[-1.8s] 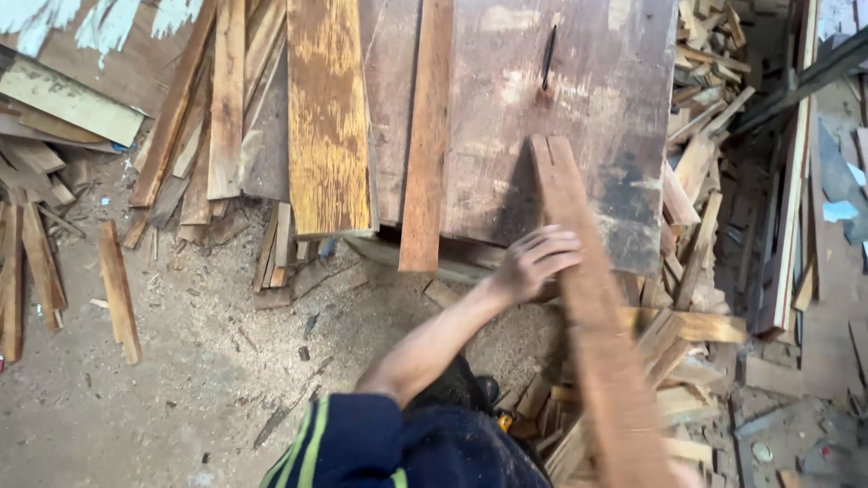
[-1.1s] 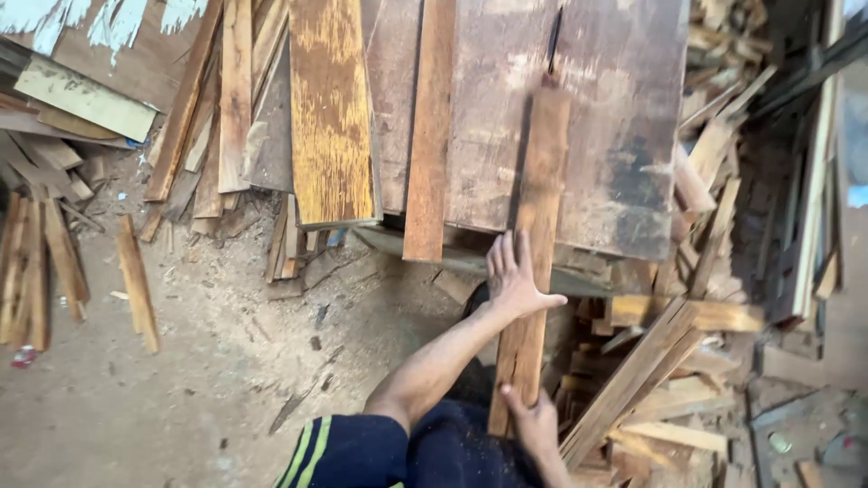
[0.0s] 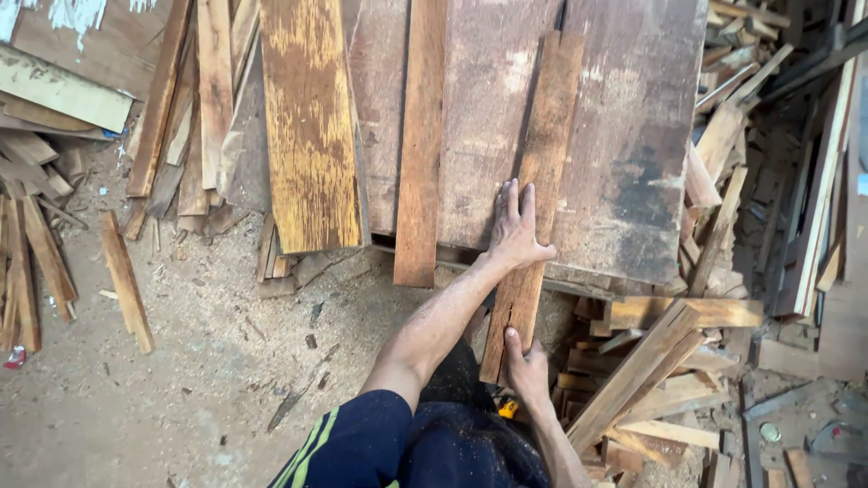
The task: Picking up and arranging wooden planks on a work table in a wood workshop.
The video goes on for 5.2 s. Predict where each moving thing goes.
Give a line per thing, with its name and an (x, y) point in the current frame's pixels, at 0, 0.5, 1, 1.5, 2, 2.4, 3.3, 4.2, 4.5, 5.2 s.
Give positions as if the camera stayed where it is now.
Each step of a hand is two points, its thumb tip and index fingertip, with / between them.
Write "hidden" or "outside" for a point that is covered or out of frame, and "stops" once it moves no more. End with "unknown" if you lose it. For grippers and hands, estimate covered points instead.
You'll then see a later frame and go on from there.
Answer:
brown wooden plank with dark grain: (537, 203) (535, 202) (607, 309) (686, 384) (628, 373) stops
reddish-brown wooden plank: (422, 129) (422, 129) (422, 129) (429, 121) (467, 169) (531, 289) (536, 218) (537, 189) (536, 287) (608, 240)
left hand: (551, 248)/(525, 183) (555, 244)/(526, 175) (525, 308)/(495, 255) (425, 263)/(406, 254) (474, 283)/(473, 284) (512, 466)/(513, 428) (495, 408)/(491, 342) (502, 357)/(500, 291) (491, 349)/(497, 298) (619, 303)/(581, 298)
right hand: (510, 331)/(518, 343) (509, 323)/(511, 336) (558, 433)/(589, 427) (621, 459)/(651, 472) (532, 373)/(539, 354) (536, 383)/(519, 379) (517, 334)/(522, 347) (525, 283)/(528, 295) (530, 376)/(525, 370) (533, 425)/(541, 413)

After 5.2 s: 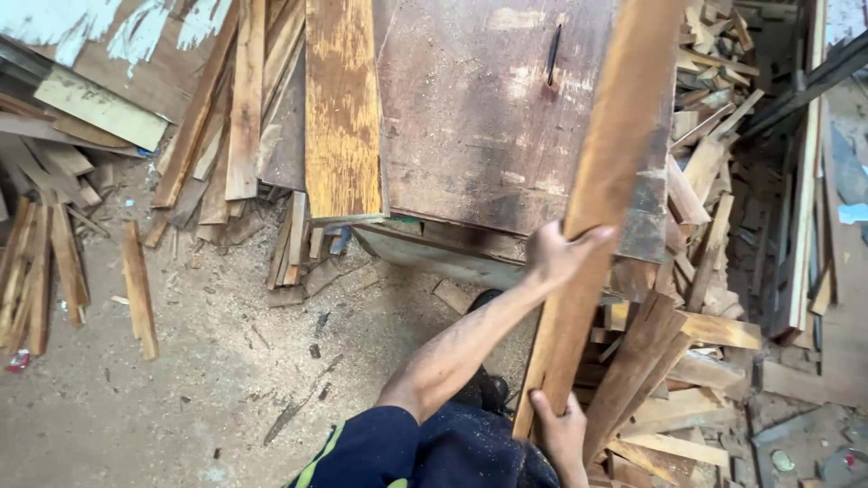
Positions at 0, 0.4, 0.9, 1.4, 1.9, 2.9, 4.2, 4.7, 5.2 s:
reddish-brown wooden plank: (599, 197) (540, 233) (541, 202) (538, 187) (529, 202) (636, 376) (622, 351) stops
wide plank with worn yellow paint: (343, 88) (343, 88) (343, 88) (343, 88) (343, 88) (360, 93) (532, 248) (530, 221) (527, 201)
left hand: (609, 239)/(578, 248) (555, 301)/(517, 238) (549, 268)/(521, 208) (549, 245)/(519, 187) (546, 256)/(515, 195) (403, 204)/(337, 164) (479, 429)/(474, 361) (479, 399)/(474, 335) (481, 380)/(475, 320)
right hand: (537, 391)/(545, 386) (519, 356)/(528, 372) (512, 320)/(521, 334) (512, 296)/(520, 316) (501, 307)/(521, 309) (589, 440)/(617, 451) (539, 382)/(537, 387) (538, 353)/(542, 363) (539, 337)/(541, 352)

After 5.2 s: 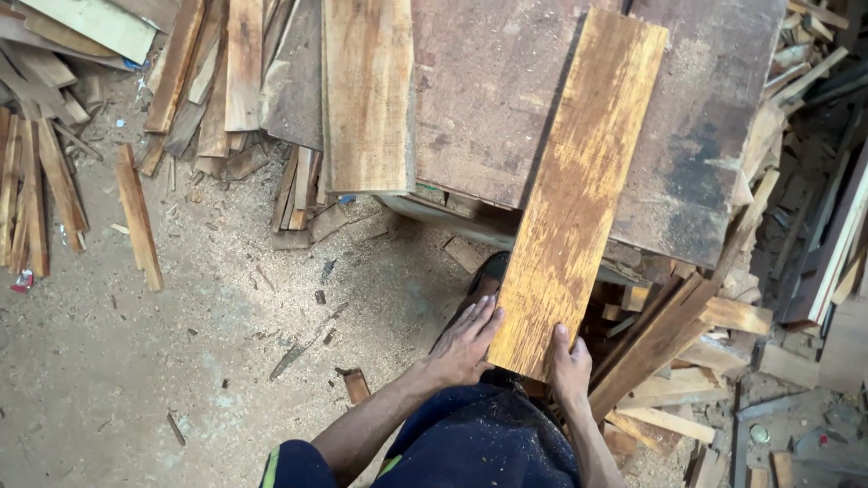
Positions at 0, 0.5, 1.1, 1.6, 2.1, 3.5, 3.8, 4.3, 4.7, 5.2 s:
wide plank with worn yellow paint: (580, 190) (586, 165) (608, 101) (607, 82) (617, 56) outside outside hidden hidden hidden
left hand: (497, 371)/(496, 308) (501, 340)/(506, 280) (523, 279)/(530, 219) (530, 249)/(535, 190) (543, 217)/(545, 161) (560, 104)/(563, 71) (556, 90)/(561, 63) (563, 72)/(553, 41) (514, 13)/outside (453, 130)/(422, 115)
right hand: (560, 329)/(557, 340) (572, 301)/(565, 317) (582, 249)/(589, 260) (586, 268)/(594, 232) (581, 233)/(605, 199) (609, 123)/(621, 91) (608, 115)/(619, 83) (620, 97)/(630, 68) (629, 81)/(675, 72) (688, 77)/(677, 85)

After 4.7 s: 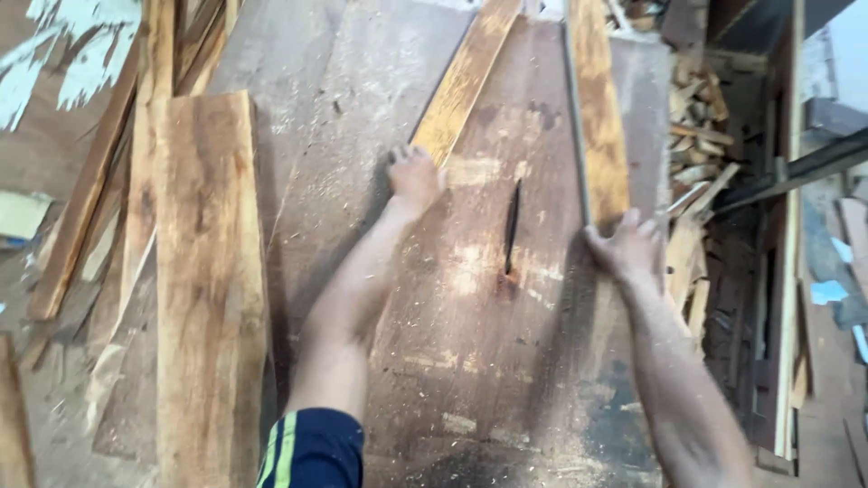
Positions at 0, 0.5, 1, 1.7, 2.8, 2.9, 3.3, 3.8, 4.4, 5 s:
narrow yellow-painted strip: (598, 108) (654, 247) outside outside (515, 385) (515, 386) (514, 376) outside outside (512, 445)
narrow yellow-painted strip: (464, 81) (397, 198) (375, 376) stops
left hand: (446, 176)/(410, 153) (389, 347)/(350, 343) outside outside outside/(488, 438) outside/(488, 433) (525, 469)/(491, 401) outside outside outside/(481, 433)
right hand: (581, 239)/(629, 225) (644, 355)/(632, 351) outside outside outside outside outside outside outside outside

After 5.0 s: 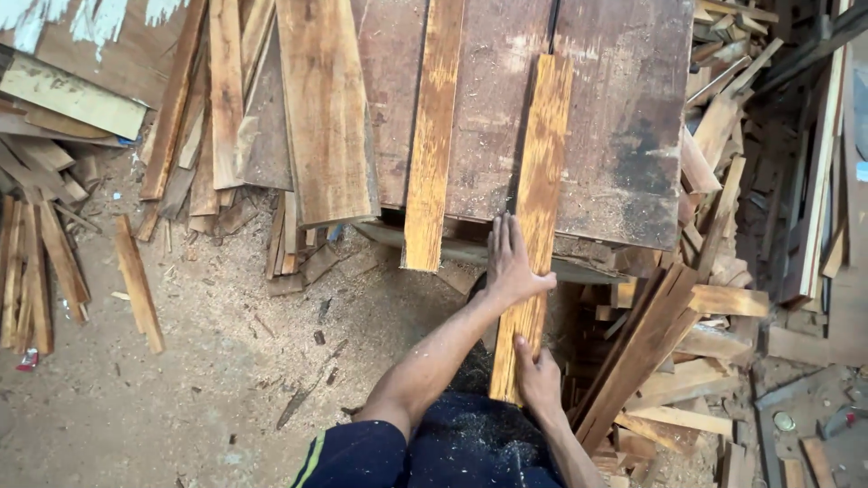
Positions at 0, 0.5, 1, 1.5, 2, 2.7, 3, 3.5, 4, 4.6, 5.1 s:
narrow yellow-painted strip: (536, 224) (540, 191) (539, 182) (550, 262) (719, 368) (616, 358) stops
narrow yellow-painted strip: (434, 125) (434, 125) (434, 125) (434, 125) (446, 104) (506, 156) (522, 261) (542, 237) (546, 209) (548, 197) (547, 176)
left hand: (553, 277)/(510, 215) (553, 249)/(512, 190) (559, 231)/(515, 170) (559, 333)/(520, 267) (455, 243)/(398, 201) (519, 251)/(518, 234) (536, 399)/(535, 373) (569, 316)/(514, 252) (560, 288)/(519, 229) (556, 277)/(523, 225) (560, 251)/(525, 200)
right hand: (521, 341)/(527, 359) (522, 311)/(525, 331) (521, 292)/(522, 308) (519, 382)/(550, 369) (641, 455)/(676, 467) (547, 360)/(534, 344) (547, 374)/(524, 383) (540, 374)/(532, 400) (535, 346)/(532, 369) (535, 339)/(532, 361) (534, 310)/(530, 332)

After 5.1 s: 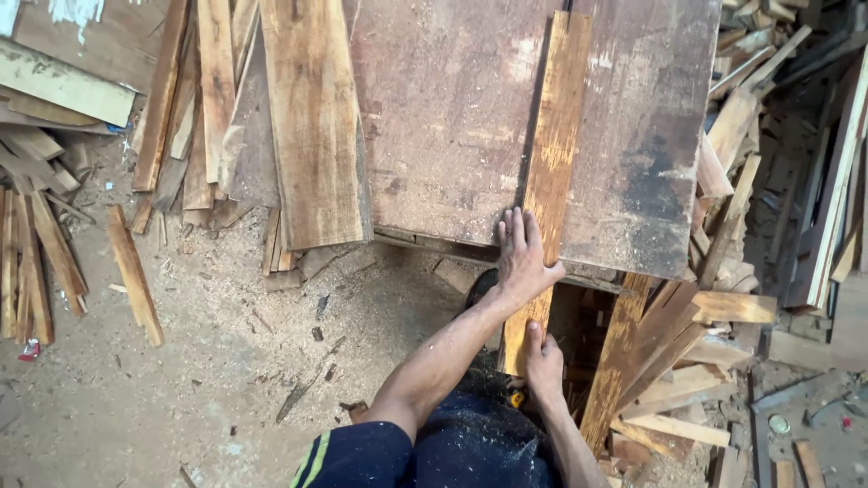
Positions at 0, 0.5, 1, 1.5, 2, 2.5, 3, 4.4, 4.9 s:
narrow yellow-painted strip: (549, 187) (548, 184) (668, 416) (559, 279) (545, 248) (547, 218) (546, 202) (727, 367) (645, 382)
wide pale wooden board: (316, 113) (316, 113) (316, 113) (316, 113) (316, 113) (316, 113) (316, 113) (312, 102) (305, 135)
left hand: (561, 265)/(526, 211) (560, 249)/(529, 198) (604, 331)/(603, 320) (559, 292)/(546, 294) (559, 334)/(522, 264) (557, 308)/(522, 245) (557, 284)/(523, 225) (334, 232)/(286, 235) (381, 235)/(293, 217)
right hand: (532, 324)/(528, 345) (535, 311)/(526, 332) (604, 464)/(603, 427) (516, 436)/(526, 423) (522, 379)/(523, 391) (522, 358)/(526, 367) (522, 336)/(527, 344) (632, 476)/(668, 484) (515, 396)/(533, 369)

